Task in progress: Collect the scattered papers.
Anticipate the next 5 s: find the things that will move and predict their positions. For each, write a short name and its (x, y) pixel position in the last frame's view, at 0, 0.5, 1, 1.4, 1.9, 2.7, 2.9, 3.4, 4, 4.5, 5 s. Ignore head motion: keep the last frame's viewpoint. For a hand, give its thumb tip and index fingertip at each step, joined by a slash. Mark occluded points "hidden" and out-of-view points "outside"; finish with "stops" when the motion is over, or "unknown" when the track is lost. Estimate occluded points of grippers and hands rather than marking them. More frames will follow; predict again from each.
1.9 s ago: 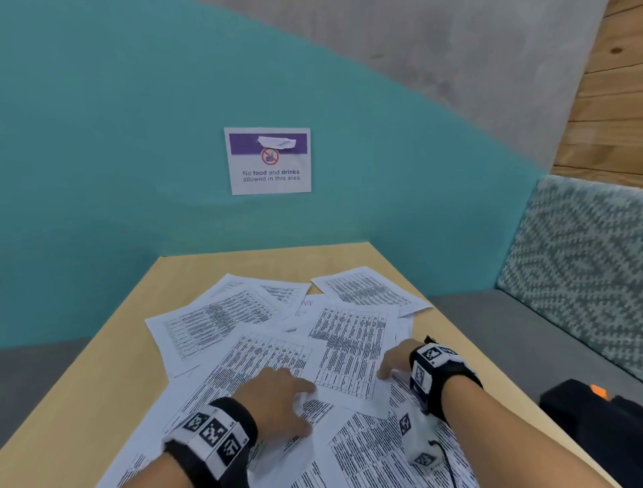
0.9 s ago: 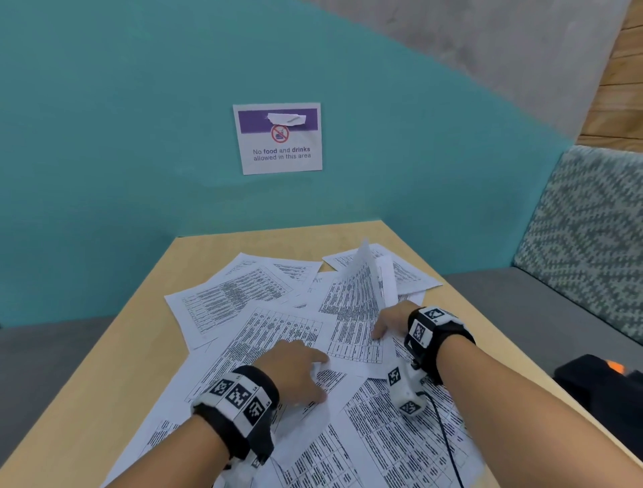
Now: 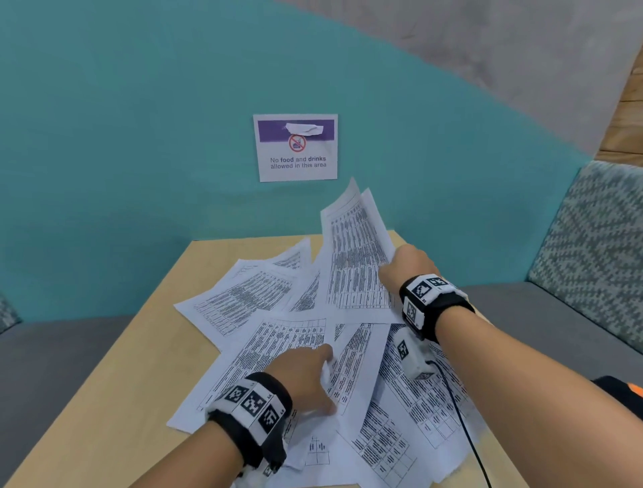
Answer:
stack of printed papers: (354, 264) (349, 256) (351, 221) (369, 183) (383, 158) (344, 225) (342, 222) (363, 207) (367, 201) (338, 206) (327, 210)
left hand: (334, 404)/(333, 357) (335, 407)/(333, 353) (334, 410)/(325, 367) (335, 401)/(326, 366) (273, 242)/(265, 254) (273, 261)/(274, 243) (276, 257)/(274, 237) (265, 227)/(263, 221) (276, 265)/(262, 259) (272, 236)/(251, 199) (284, 255)/(280, 233)
right hand: (388, 267)/(394, 270) (387, 260)/(392, 264) (402, 220)/(399, 224) (412, 195)/(419, 201) (403, 183)/(432, 191) (372, 243)/(390, 238) (374, 246)/(386, 243) (398, 235)/(419, 234) (406, 210)/(412, 211) (385, 202)/(392, 197) (379, 216)/(392, 213)

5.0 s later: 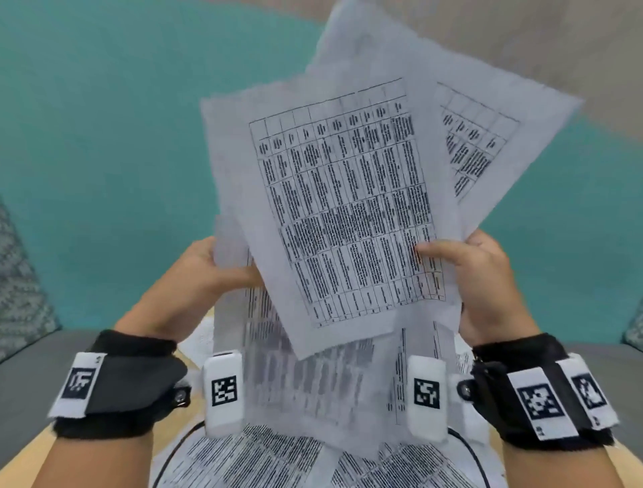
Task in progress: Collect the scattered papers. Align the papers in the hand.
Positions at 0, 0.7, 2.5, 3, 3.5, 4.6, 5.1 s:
stack of printed papers: (347, 231) (321, 228) (294, 241) (333, 307) (325, 306) (293, 348) (338, 303)
left hand: (281, 288)/(283, 258) (256, 244)/(250, 217) (201, 234)/(219, 221) (256, 286)/(268, 263) (261, 298)/(268, 275) (238, 329)/(250, 305) (243, 298)/(256, 284)
right hand: (420, 244)/(439, 239) (393, 249)/(401, 225) (460, 242)/(420, 244) unknown

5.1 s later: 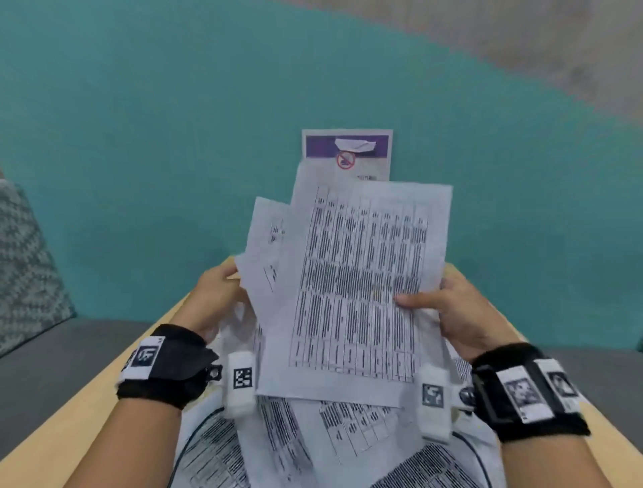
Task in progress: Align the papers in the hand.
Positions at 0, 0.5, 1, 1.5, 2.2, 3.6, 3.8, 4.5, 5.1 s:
stack of printed papers: (347, 297) (342, 317) (341, 326) (345, 302) (365, 256) (355, 274) (358, 273) (352, 280) (354, 278)
left hand: (252, 289)/(265, 276) (270, 294)/(286, 258) (274, 279)/(289, 251) (272, 248)/(284, 248) (299, 286)/(298, 271) (294, 269)/(295, 252) (291, 234)/(288, 222) (278, 238)/(277, 225) (278, 238)/(277, 220)
right hand: (395, 299)/(392, 281) (387, 310)/(383, 303) (382, 315)/(380, 305) (395, 305)/(390, 292) (404, 277)/(409, 262) (398, 295)/(396, 276) (399, 296)/(395, 276) (397, 299)/(389, 282) (404, 300)/(393, 278)

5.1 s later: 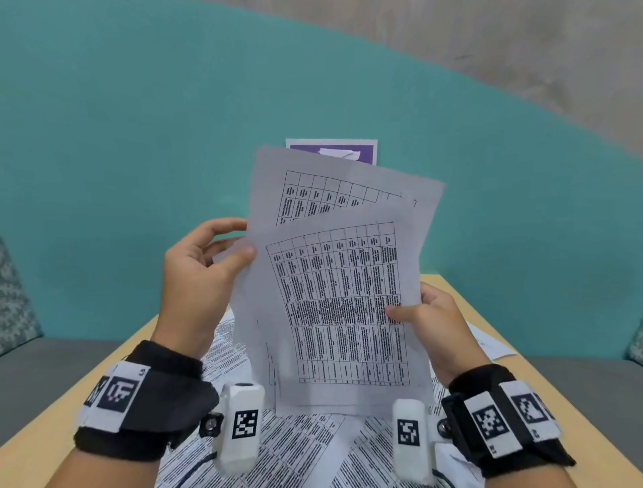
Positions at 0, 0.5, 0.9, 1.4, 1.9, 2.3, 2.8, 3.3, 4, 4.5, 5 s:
stack of printed papers: (337, 292) (337, 296) (338, 260) (290, 225) (350, 252) (354, 256) (344, 307) (402, 291) (326, 298) (354, 234) (273, 287)
left hand: (253, 249)/(251, 229) (272, 269)/(252, 229) (274, 278)/(264, 243) (240, 253)/(242, 247) (238, 254)/(238, 250) (240, 293)/(236, 278) (247, 345)/(254, 330) (175, 267)/(170, 258) (261, 311)/(246, 284) (268, 266)/(276, 274) (240, 356)/(228, 324)
right hand: (391, 314)/(378, 290) (392, 304)/(382, 286) (400, 280)/(395, 254) (382, 276)/(388, 278) (405, 296)/(414, 292) (416, 287)/(428, 277) (402, 313)/(404, 307) (435, 306)/(440, 294) (400, 281)/(397, 279) (384, 284)/(391, 284) (396, 314)/(401, 299)

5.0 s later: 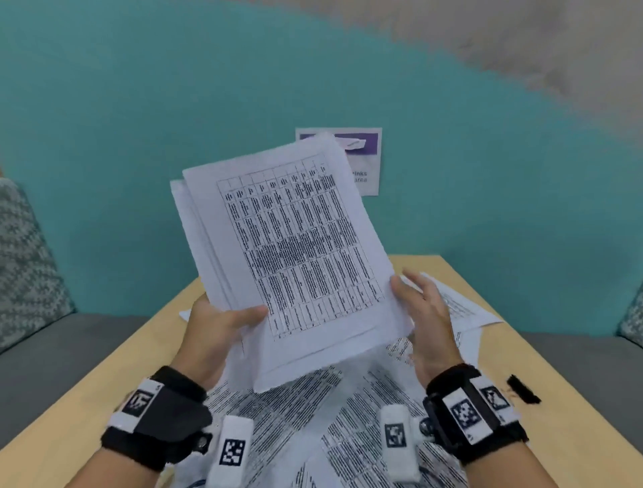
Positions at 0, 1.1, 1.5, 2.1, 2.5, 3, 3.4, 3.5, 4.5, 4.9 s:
stack of printed papers: (291, 257) (300, 312) (275, 280) (335, 307) (324, 328) (321, 330) (320, 326) (321, 331) (264, 290) (229, 296)
left hand: (265, 312)/(254, 288) (245, 317)/(243, 297) (235, 315)/(238, 296) (245, 317)/(241, 294) (239, 320)/(242, 297) (243, 330)/(248, 299) (241, 327)/(247, 297) (244, 330)/(251, 301) (242, 328)/(224, 294) (213, 335)/(190, 315)
right hand: (391, 276)/(397, 266) (354, 331)/(357, 306) (335, 323)/(326, 326) (383, 309)/(394, 293) (389, 311)/(391, 290) (389, 330)/(384, 300) (391, 320)/(387, 291) (388, 324)/(384, 295) (315, 341)/(340, 327) (373, 314)/(370, 319)

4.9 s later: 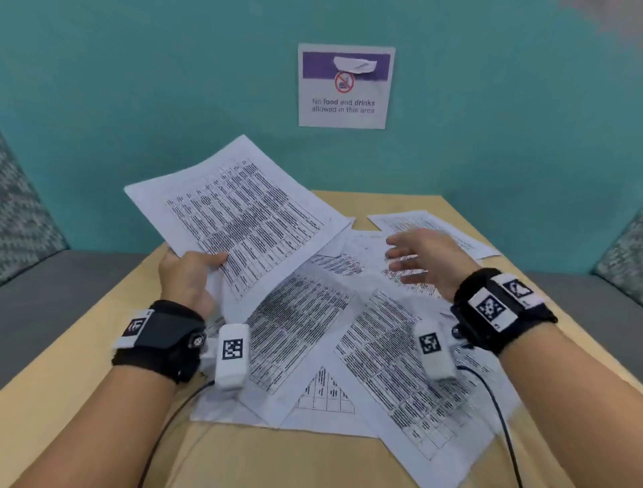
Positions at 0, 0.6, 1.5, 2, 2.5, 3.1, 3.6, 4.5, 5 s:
stack of printed papers: (243, 221) (256, 245) (259, 251) (257, 252) (257, 253) (260, 252) (261, 253) (281, 267) (281, 277)
loose bunch of printed sheets: (397, 367) (389, 376) (386, 349) (385, 336) (377, 319) (377, 294) (369, 287) (456, 166) (347, 87)
left hand: (230, 258)/(204, 239) (242, 277)/(217, 260) (244, 282)/(224, 264) (243, 281)/(223, 265) (243, 282)/(227, 264) (245, 281)/(227, 263) (244, 280)/(229, 261) (252, 290)/(246, 272) (245, 292)/(242, 281)
right hand: (391, 238)/(386, 244) (419, 309)/(429, 310) unknown

